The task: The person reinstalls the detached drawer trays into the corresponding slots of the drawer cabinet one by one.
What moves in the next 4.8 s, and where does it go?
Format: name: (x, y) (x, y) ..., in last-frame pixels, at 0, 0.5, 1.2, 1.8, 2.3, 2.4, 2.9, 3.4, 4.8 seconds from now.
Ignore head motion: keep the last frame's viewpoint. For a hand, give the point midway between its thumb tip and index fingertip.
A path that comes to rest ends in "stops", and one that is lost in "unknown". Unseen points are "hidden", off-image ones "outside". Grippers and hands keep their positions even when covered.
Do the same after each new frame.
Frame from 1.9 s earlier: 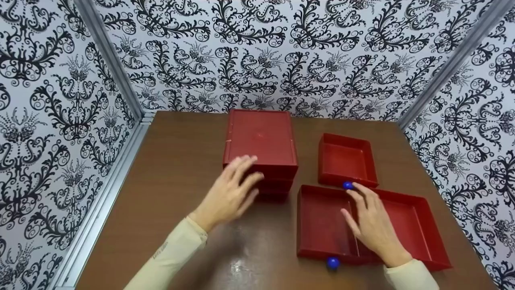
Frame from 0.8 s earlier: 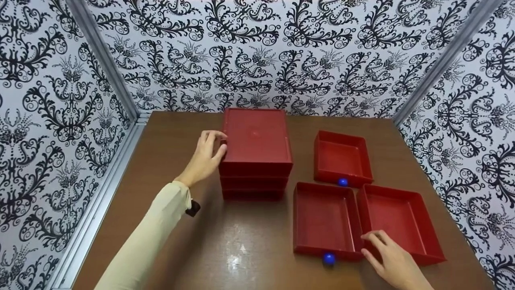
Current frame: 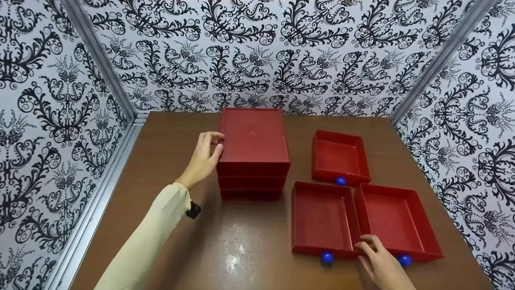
red drawer tray with blue knob: (325, 221) (325, 220) (327, 221) (323, 229) (320, 235) (319, 236) (312, 241) (305, 244) (283, 243)
right hand: (358, 255) (355, 254) (359, 257) (361, 266) (360, 271) (360, 273) (354, 276) (347, 276) (329, 271)

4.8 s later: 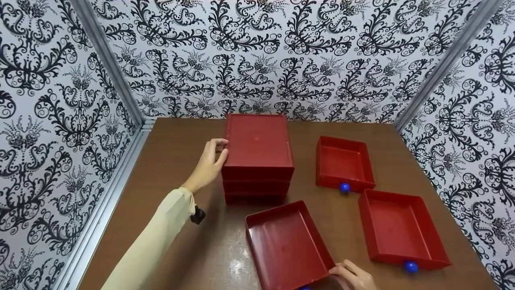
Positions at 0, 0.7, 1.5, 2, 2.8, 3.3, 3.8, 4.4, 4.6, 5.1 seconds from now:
red drawer tray with blue knob: (287, 247) (281, 246) (277, 245) (274, 243) (270, 240) (267, 239) (264, 238) (261, 235) (259, 234) (258, 230)
right hand: (333, 277) (325, 273) (321, 271) (318, 269) (312, 265) (308, 266) (300, 268) (295, 266) (291, 264) (289, 259)

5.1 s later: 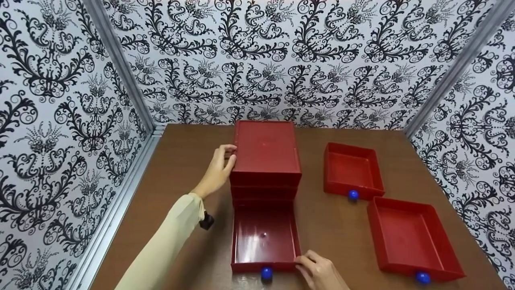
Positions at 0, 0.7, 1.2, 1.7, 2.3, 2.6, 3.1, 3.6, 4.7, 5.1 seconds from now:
red drawer tray with blue knob: (265, 235) (262, 228) (262, 224) (262, 222) (262, 219) (261, 218) (262, 216) (263, 214) (263, 208) (263, 206)
right hand: (296, 266) (289, 254) (290, 246) (290, 241) (291, 235) (291, 231) (290, 230) (289, 228) (287, 219) (287, 217)

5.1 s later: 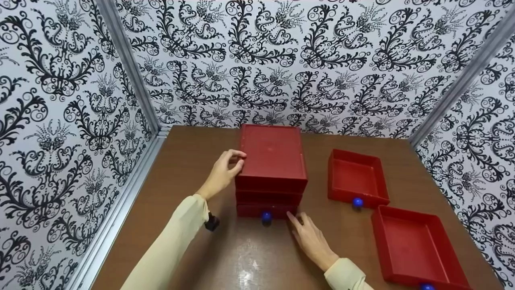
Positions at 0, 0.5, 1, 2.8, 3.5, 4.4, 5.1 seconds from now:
red drawer tray with blue knob: (418, 247) (418, 247) (418, 247) (418, 247) (418, 249) (415, 253) (405, 252)
right hand: (291, 223) (291, 222) (294, 227) (468, 286) outside outside unknown

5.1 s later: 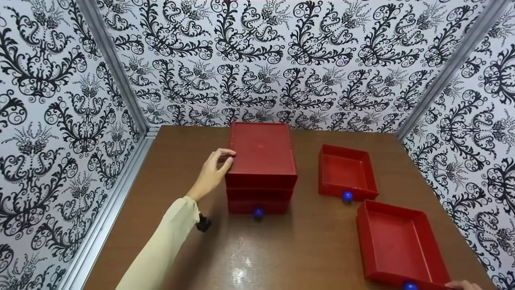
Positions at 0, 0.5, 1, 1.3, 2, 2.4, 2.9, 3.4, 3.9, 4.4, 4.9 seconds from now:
red drawer tray with blue knob: (393, 242) (385, 241) (365, 241) (353, 242) (324, 246) (311, 247) (296, 247) (289, 244) (287, 242) (280, 240) (276, 237)

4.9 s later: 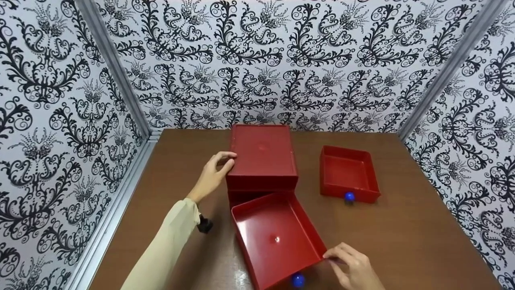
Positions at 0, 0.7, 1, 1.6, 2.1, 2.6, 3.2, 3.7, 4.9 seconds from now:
red drawer tray with blue knob: (278, 238) (271, 233) (269, 230) (266, 227) (264, 223) (261, 218) (260, 215) (260, 212) (261, 205)
right hand: (328, 262) (316, 256) (312, 255) (308, 253) (300, 247) (295, 237) (293, 228) (292, 222) (291, 208)

